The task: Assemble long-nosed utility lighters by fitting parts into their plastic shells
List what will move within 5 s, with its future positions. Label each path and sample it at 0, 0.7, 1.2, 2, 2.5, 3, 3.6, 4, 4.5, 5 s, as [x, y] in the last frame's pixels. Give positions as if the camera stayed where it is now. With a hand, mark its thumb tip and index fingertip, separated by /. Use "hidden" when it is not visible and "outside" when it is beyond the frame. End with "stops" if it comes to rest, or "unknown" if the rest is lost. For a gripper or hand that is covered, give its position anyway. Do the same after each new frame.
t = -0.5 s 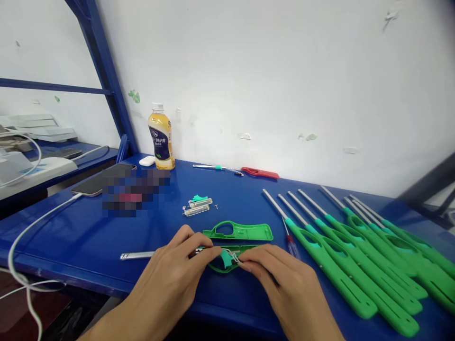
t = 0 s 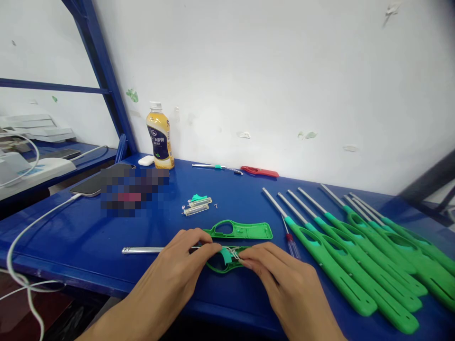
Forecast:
clear lighter fuel tank: [196, 209] [196, 209] [196, 209] [196, 209] [196, 209] [196, 209] [196, 209] [196, 209] [196, 209] [187, 211]
left hand: [201, 248]/[226, 248] [202, 248]/[225, 251] [219, 261]/[226, 257] [218, 264]/[225, 266] [195, 254]/[203, 248] [194, 251]/[207, 251] [192, 255]/[207, 259] [192, 254]/[206, 260] [183, 237]/[200, 231] [184, 206]/[182, 207]
right hand: [248, 257]/[238, 262] [247, 256]/[236, 263] [247, 258]/[238, 266] [246, 269]/[235, 276] [237, 274]/[235, 250] [233, 274]/[231, 252] [234, 272]/[230, 253] [234, 271]/[230, 252] [246, 281]/[236, 264] [204, 221]/[192, 213]

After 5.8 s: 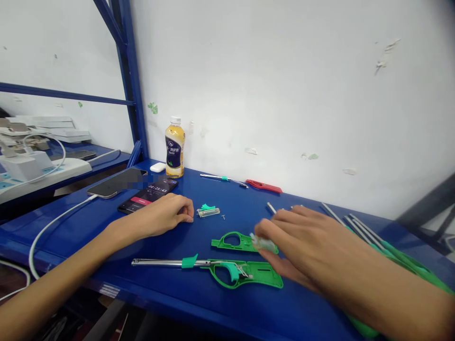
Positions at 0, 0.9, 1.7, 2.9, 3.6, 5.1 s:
clear lighter fuel tank: [264, 244] [289, 277] [287, 289] [274, 264] [266, 263] [267, 267]
left hand: [197, 217]/[188, 218] [217, 227]/[218, 234] [234, 271]/[252, 279] [240, 260]/[254, 252] [237, 253]/[241, 265] [239, 248]/[249, 245]
right hand: [256, 241]/[263, 246] [274, 276]/[270, 268] [277, 292]/[262, 276] [277, 273]/[262, 256] [267, 269]/[255, 256] [267, 272]/[255, 256]

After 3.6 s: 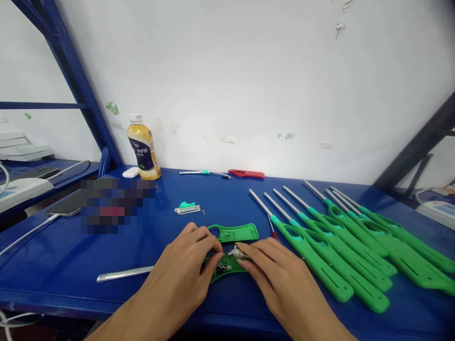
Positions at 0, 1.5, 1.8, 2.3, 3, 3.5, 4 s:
clear lighter fuel tank: [240, 254] [239, 258] [238, 256] [237, 257] [235, 260] stops
left hand: [215, 248]/[220, 260] [211, 244]/[222, 239] [214, 250]/[226, 251] [212, 253]/[227, 255] [208, 257]/[228, 258] [203, 258]/[227, 260] [212, 257]/[225, 261]
right hand: [244, 259]/[233, 248] [243, 263]/[232, 248] [245, 260]/[235, 252] [240, 263]/[232, 255] [241, 265]/[231, 255] [243, 267]/[228, 253] [244, 269]/[230, 254]

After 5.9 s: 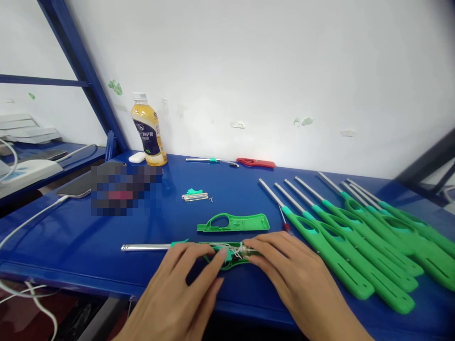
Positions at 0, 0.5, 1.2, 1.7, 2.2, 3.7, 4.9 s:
green lighter shell cover: [236, 223] [236, 223] [236, 223] [236, 223] [236, 223] [236, 223] [228, 219]
left hand: [208, 272]/[227, 251] [210, 240]/[215, 249] [210, 238]/[216, 246] [208, 244]/[225, 240] [219, 257]/[234, 251] [215, 262]/[241, 259] [187, 233]/[208, 223]
right hand: [255, 254]/[244, 247] [254, 251]/[243, 246] [254, 252]/[244, 247] [254, 252]/[242, 243] [256, 249]/[245, 241] [266, 250]/[240, 245] [259, 225]/[231, 215]

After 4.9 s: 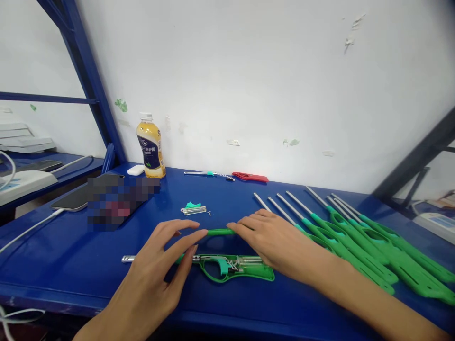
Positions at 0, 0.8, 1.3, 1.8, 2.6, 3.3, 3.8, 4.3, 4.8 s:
green long-nosed lighter body: [229, 267] [226, 271] [227, 272] [228, 272] [229, 272] [230, 270] [231, 268] [217, 271] [220, 269]
green lighter shell cover: [226, 232] [239, 245] [239, 244] [238, 246] [239, 243] [240, 242] [246, 236] [236, 263] [230, 266]
left hand: [189, 246]/[209, 236] [194, 254]/[219, 262] [201, 257]/[221, 264] [206, 261]/[220, 271] [200, 261]/[225, 261] [210, 258]/[222, 266] [207, 256]/[217, 258] [192, 261]/[204, 244] [193, 256]/[207, 253]
right hand: [255, 239]/[228, 228] [243, 256]/[239, 250] [243, 257]/[239, 253] [244, 258]/[240, 254] [242, 258]/[238, 252] [243, 256]/[238, 250] [250, 246]/[241, 237] [247, 276]/[236, 251] [241, 273]/[229, 254]

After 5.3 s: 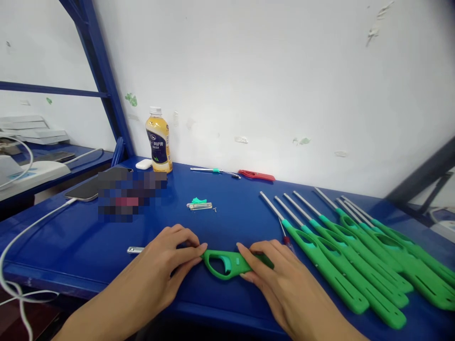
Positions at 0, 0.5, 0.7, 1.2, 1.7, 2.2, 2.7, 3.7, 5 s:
green long-nosed lighter body: [227, 266] [225, 265] [225, 268] [223, 275] [225, 283] [233, 288] [227, 267] [232, 270] [232, 270]
green lighter shell cover: [235, 263] [234, 263] [234, 265] [231, 270] [232, 277] [246, 287] [238, 265] [242, 271] [242, 271]
left hand: [195, 250]/[213, 255] [181, 251]/[192, 229] [181, 251]/[190, 256] [184, 272]/[203, 274] [180, 276]/[208, 272] [174, 277]/[214, 260] [172, 261]/[211, 250] [204, 222]/[215, 219] [211, 206]/[212, 206]
right hand: [246, 270]/[235, 246] [244, 271]/[235, 248] [245, 274]/[236, 253] [256, 283]/[240, 260] [258, 287]/[239, 265] [249, 297]/[240, 271] [259, 279]/[246, 251] [285, 251]/[275, 240] [283, 250]/[280, 240]

